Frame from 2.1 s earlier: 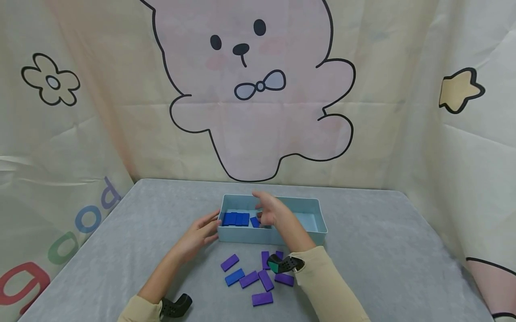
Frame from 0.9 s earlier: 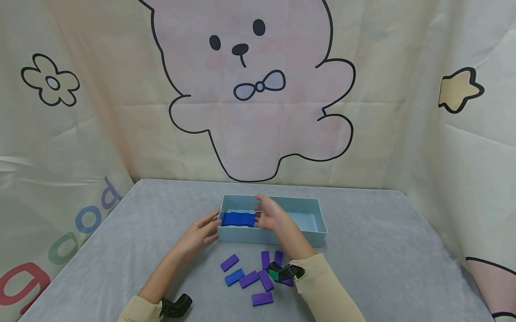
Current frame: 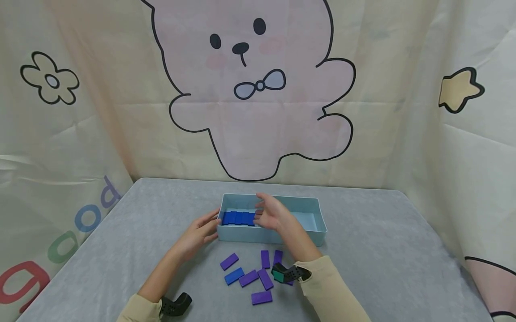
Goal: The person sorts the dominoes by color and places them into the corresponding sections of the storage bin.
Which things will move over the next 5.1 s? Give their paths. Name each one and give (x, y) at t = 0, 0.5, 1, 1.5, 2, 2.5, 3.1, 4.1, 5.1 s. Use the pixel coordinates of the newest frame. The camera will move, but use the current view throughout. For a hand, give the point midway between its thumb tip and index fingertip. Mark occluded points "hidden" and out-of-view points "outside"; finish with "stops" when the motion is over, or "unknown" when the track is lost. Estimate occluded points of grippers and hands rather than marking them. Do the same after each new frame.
blue domino: (235, 276) (235, 276) (235, 276) (235, 276) (235, 276) (234, 276) (234, 274) (237, 257) (245, 234)
right hand: (260, 202) (260, 199) (253, 206) (242, 231) (235, 266) (235, 281) (235, 278) (239, 261) (247, 238)

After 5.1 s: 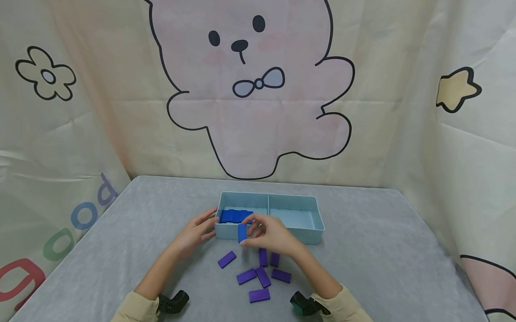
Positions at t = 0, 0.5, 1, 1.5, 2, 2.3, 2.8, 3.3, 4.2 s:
blue domino: (243, 233) (251, 219) (257, 211) (255, 214) (256, 214) (259, 216) stops
right hand: (245, 236) (253, 221) (259, 214) (258, 215) (258, 216) (258, 214) (260, 212) (264, 213) (290, 206)

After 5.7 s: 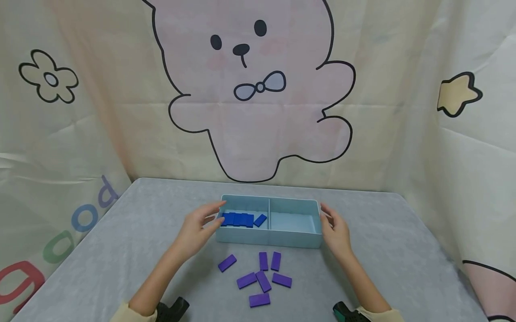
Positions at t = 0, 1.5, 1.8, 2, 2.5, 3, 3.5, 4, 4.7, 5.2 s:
purple domino: (227, 263) (231, 267) (231, 267) (231, 267) (235, 259) (238, 253) (243, 247) (252, 237) (270, 220) (280, 217)
left hand: (227, 212) (235, 268) (235, 271) (235, 271) (238, 263) (242, 257) (246, 249) (256, 238) (274, 221) (285, 218)

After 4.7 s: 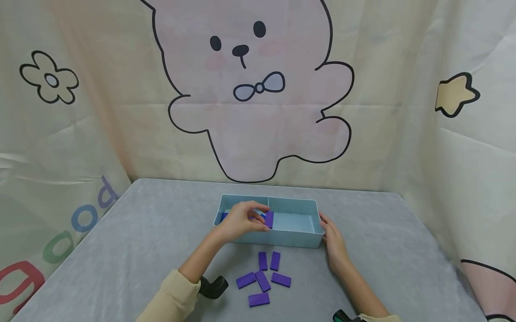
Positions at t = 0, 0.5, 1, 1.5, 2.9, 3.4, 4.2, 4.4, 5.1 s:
purple domino: (269, 220) (279, 217) (289, 213) (300, 213) (312, 218) (311, 219) stops
left hand: (273, 221) (285, 218) (294, 215) (306, 215) (316, 220) (316, 220) (314, 222) (312, 221) (310, 213)

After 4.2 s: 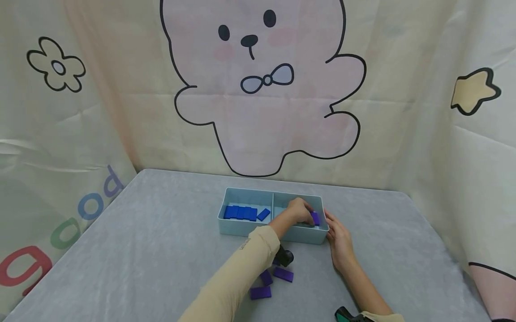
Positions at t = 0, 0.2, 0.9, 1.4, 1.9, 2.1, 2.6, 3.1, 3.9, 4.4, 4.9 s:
left hand: (319, 219) (317, 218) (316, 210) (304, 208) (287, 204) (281, 208) (277, 223) (268, 248) (254, 272) (251, 279) (252, 277)

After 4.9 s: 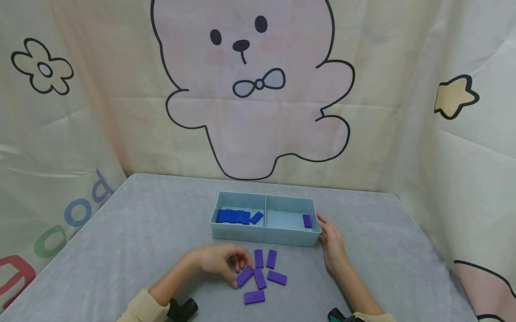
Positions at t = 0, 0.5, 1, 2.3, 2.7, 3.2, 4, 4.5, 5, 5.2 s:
purple domino: (244, 276) (244, 269) (247, 259) (255, 234) (263, 229) (276, 220) (294, 215) (298, 212) stops
left hand: (246, 280) (246, 273) (250, 262) (257, 237) (266, 232) (280, 222) (299, 217) (304, 215) stops

